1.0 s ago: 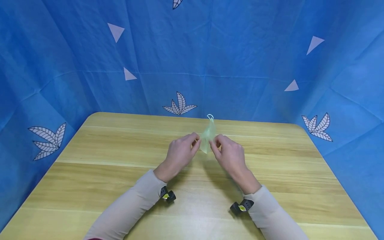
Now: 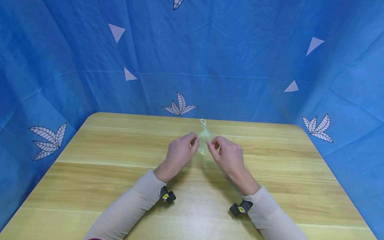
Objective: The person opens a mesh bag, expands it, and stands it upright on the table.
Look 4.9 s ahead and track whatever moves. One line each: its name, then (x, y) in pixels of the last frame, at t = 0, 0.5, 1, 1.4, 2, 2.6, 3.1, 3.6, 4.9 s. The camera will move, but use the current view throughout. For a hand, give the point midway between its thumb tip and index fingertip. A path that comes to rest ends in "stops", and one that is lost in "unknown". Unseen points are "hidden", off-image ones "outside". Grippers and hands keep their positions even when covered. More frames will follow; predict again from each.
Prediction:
light green mesh drawstring bag: (205, 140) (206, 134) (207, 134) (206, 127) (209, 125) (212, 126) (211, 127) (209, 130) (207, 131)
left hand: (199, 140) (198, 137) (199, 138) (196, 133) (197, 131) (199, 133) (193, 132) (193, 129) (194, 138)
right hand: (211, 144) (215, 145) (211, 143) (214, 138) (217, 136) (223, 133) (224, 132) (221, 134) (220, 135)

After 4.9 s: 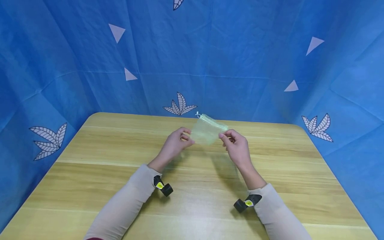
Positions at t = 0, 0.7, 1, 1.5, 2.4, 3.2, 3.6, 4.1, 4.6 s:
light green mesh drawstring bag: (208, 131) (205, 139) (204, 143) (204, 146) (209, 149) (209, 149) (211, 152) stops
left hand: (195, 138) (196, 131) (201, 134) (201, 140) (208, 151) (210, 158) stops
right hand: (220, 135) (217, 140) (214, 142) (211, 145) (212, 145) (213, 142) (213, 143) (209, 142) (209, 140)

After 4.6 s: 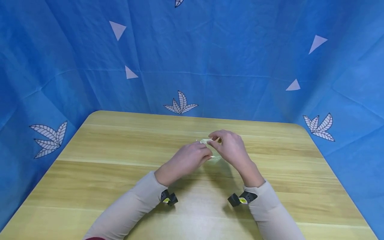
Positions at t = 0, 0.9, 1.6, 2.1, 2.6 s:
light green mesh drawstring bag: (213, 153) (211, 151) (209, 150) (207, 149) (206, 148)
left hand: (212, 157) (210, 152) (207, 148) (199, 138) (198, 141)
right hand: (210, 140) (213, 139) (215, 148) (220, 143) (218, 141)

